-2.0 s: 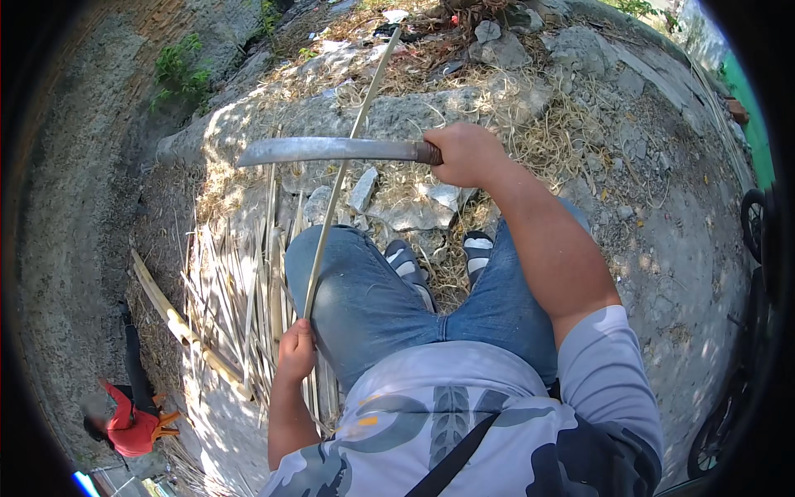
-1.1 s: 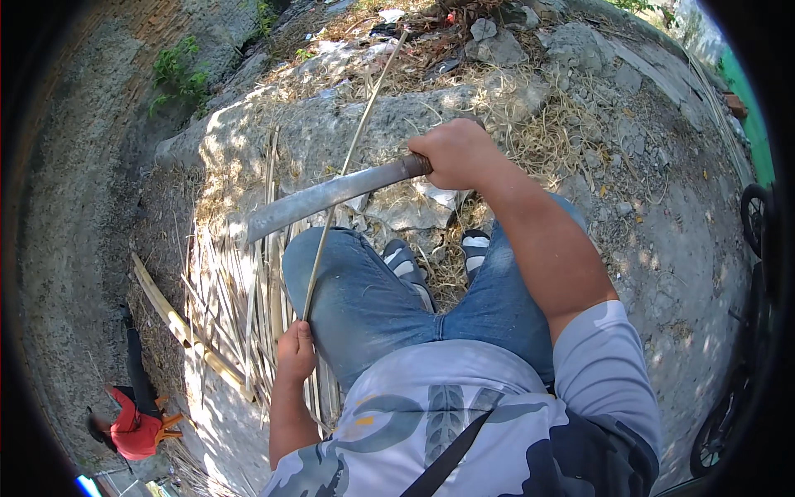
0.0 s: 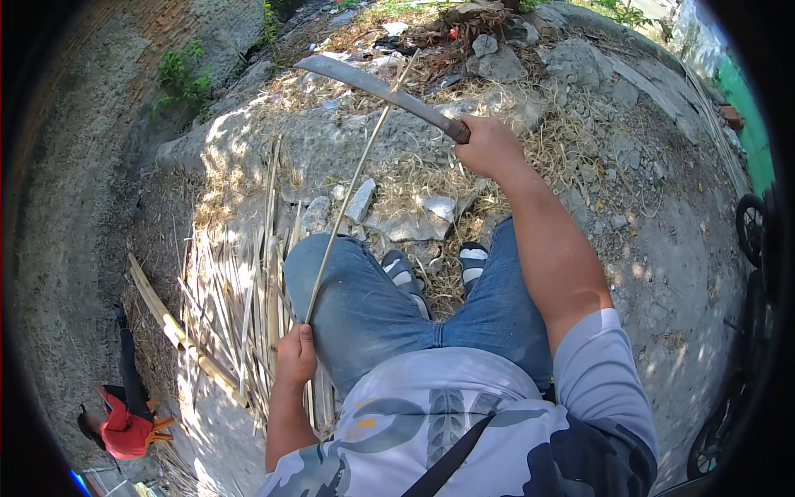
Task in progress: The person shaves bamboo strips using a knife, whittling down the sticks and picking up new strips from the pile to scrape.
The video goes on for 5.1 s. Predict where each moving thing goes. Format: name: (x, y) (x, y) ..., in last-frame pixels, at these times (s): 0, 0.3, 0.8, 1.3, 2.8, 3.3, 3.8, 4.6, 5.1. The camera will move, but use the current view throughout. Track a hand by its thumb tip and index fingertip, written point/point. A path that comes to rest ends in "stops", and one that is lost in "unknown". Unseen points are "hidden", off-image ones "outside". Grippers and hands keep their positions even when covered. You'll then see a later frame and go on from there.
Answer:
machete with wooden handle: (390, 94) (354, 203) (376, 117) (416, 77) (376, 114) (389, 115) (357, 177) (383, 104) (496, 51)
long thin bamboo strip: (350, 190) (351, 198) (358, 186) (360, 191) (356, 179) (333, 211) (344, 216) (330, 196) (321, 177)
left hand: (306, 324)/(308, 340) (305, 325)/(307, 341) (303, 320)/(306, 337) (303, 318)/(306, 336) (297, 319)/(304, 339) (270, 362)/(273, 383) (276, 357)/(274, 376) (262, 359)/(260, 379) (269, 349)/(272, 362)
right hand: (463, 146)/(463, 137) (433, 180)/(425, 170) (453, 151)/(452, 141) (471, 137)/(471, 128) (448, 153)/(453, 138) (461, 147)/(464, 135) (445, 163)/(442, 153) (473, 136)/(475, 125) (496, 114)/(501, 114)

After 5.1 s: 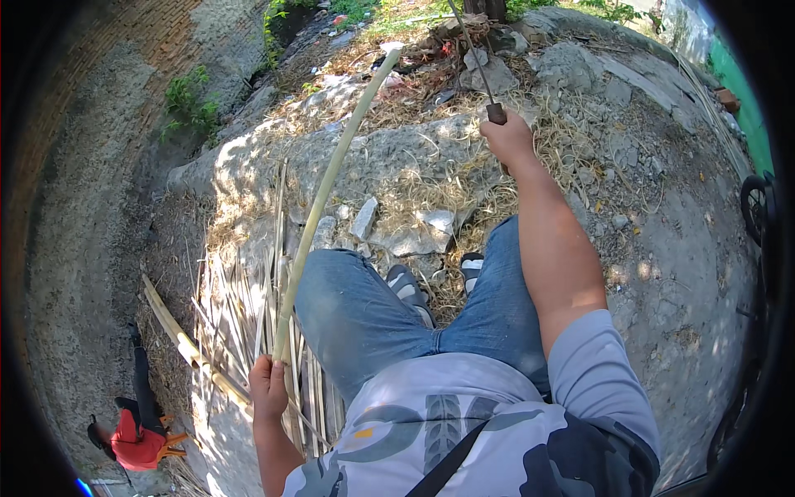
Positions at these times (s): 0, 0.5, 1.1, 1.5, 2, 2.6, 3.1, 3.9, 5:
machete with wooden handle: (478, 65) (375, 86) (325, 194) (333, 236) (331, 241) (319, 245) (314, 251) (335, 184) (337, 238)
long thin bamboo strip: (322, 196) (314, 173) (309, 181) (373, 162) (359, 175) (353, 171) (349, 174) (361, 171) (355, 176)
left hand: (276, 359)/(279, 371) (289, 337)/(290, 336) (274, 334)/(283, 351) (324, 317)/(327, 332) (327, 309)/(332, 322) (317, 297)/(323, 311) (316, 310)/(323, 322) (321, 316)/(327, 328) (320, 311)/(330, 324)
right hand: (483, 126)/(489, 125) (452, 144)/(457, 133) (415, 187)/(415, 175) (410, 213)/(406, 203) (412, 216)/(406, 202) (391, 215)/(386, 205) (389, 216)/(383, 206) (414, 189)/(410, 179) (414, 202)/(407, 194)

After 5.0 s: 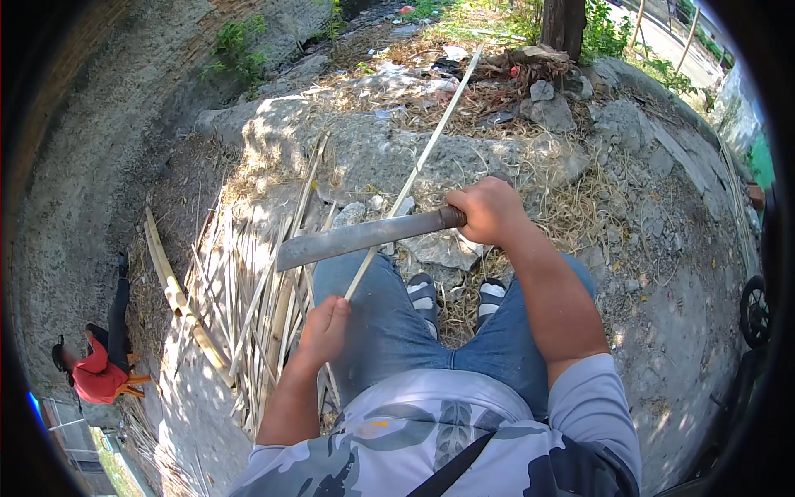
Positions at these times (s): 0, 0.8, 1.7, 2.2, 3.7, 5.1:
machete with wooden handle: (380, 232) (384, 206) (391, 208) (396, 170) (427, 128) (405, 164)
long thin bamboo strip: (414, 174) (397, 165) (396, 162) (400, 160) (403, 157) (410, 157)
right hand: (468, 218)/(464, 209) (468, 211)/(465, 199) (462, 216)/(464, 200) (470, 200)/(474, 190) (490, 185)/(498, 175) (481, 203)/(486, 192)

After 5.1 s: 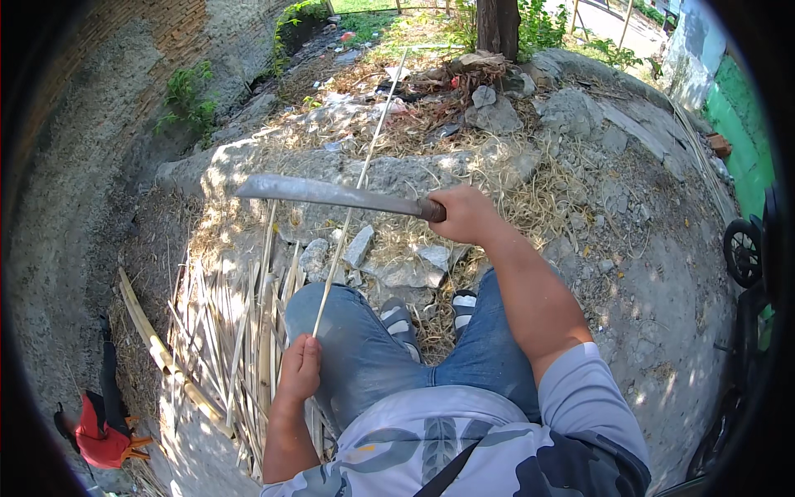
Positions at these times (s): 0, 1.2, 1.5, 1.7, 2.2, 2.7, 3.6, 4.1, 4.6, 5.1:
machete with wooden handle: (353, 198) (393, 140) (356, 201) (366, 181) (356, 191) (419, 113) (443, 106) (409, 121) (373, 158) (378, 134)
long thin bamboo strip: (358, 189) (354, 243) (342, 229) (342, 230) (338, 217) (354, 240) (367, 237) (348, 224) (341, 218) (353, 211)
left hand: (310, 338)/(319, 354) (283, 390)/(281, 401) (286, 382)/(286, 395) (284, 389)/(284, 402) (291, 379)/(291, 391) (292, 383)/(291, 394) (300, 383)/(298, 390) (301, 378)/(301, 387) (296, 375)/(296, 385) (304, 367)/(304, 380)
right hand: (432, 222)/(435, 210) (458, 191)/(461, 183) (438, 208)/(441, 198) (450, 197)/(454, 186) (441, 206)/(445, 195) (466, 181)/(472, 173) (471, 179)/(477, 173) (459, 186)/(464, 178) (446, 196)/(451, 186) (448, 188)/(454, 174)

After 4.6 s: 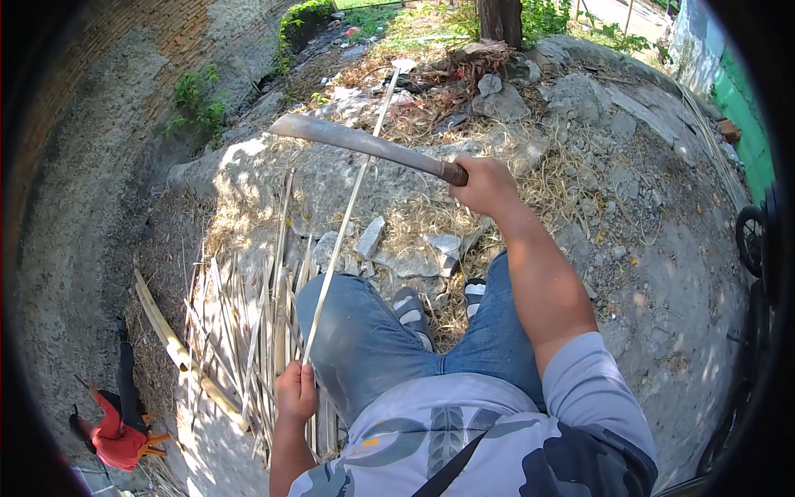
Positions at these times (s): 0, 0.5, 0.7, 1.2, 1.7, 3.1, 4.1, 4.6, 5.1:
machete with wooden handle: (379, 148) (382, 124) (350, 243) (348, 217) (359, 183) (338, 225) (426, 90) (509, 101) (516, 92)
long thin bamboo strip: (350, 209) (361, 201) (366, 200) (370, 199) (365, 201) (359, 194) (345, 232) (275, 255) (259, 293)
left hand: (307, 364)/(308, 375) (315, 356)/(315, 369) (324, 347)/(324, 358) (325, 347)/(320, 353) (323, 349)/(320, 353) (323, 353)/(325, 357) (285, 397)/(289, 410) (268, 388)/(273, 396) (253, 395)/(236, 394)
right hand: (453, 183)/(458, 174) (454, 175)/(460, 162) (427, 217)/(427, 208) (434, 217)/(432, 207) (441, 204)/(442, 194) (425, 225)/(424, 214) (472, 164)/(480, 160) (498, 152)/(503, 157) (503, 150)/(507, 154)

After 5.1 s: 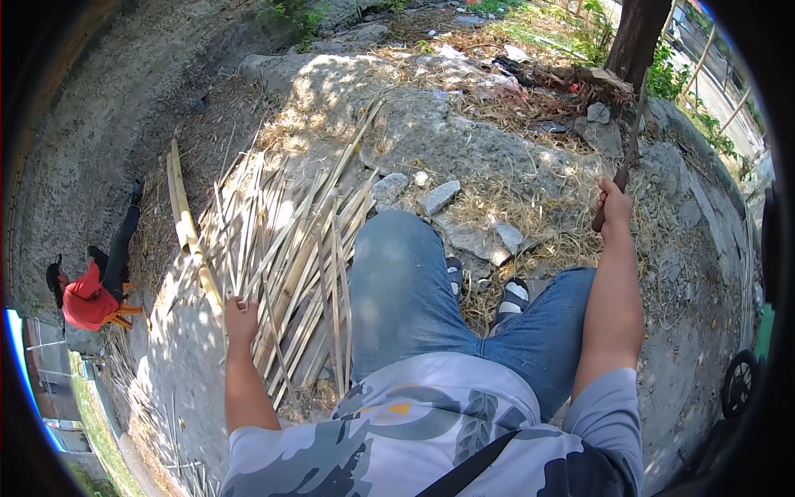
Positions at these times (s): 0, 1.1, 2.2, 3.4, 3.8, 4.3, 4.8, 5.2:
machete with wooden handle: (634, 139) (588, 185) (556, 165) (540, 193) (539, 201) stops
long thin bamboo strip: (344, 292) (348, 303) (331, 283) (345, 277) (344, 272) (330, 280) (329, 281) (312, 272)
left hand: (254, 305)/(236, 298) (357, 329)/(337, 329) (330, 318)/(327, 317) (343, 324)/(327, 317) (342, 323)/(333, 316) (331, 320)/(326, 324) (327, 325)/(324, 328) (317, 312)/(310, 301)
right hand: (600, 181)/(601, 186) (599, 236)/(604, 236) (584, 228)/(591, 224) (578, 236)/(582, 230) (579, 241)/(581, 234) stops

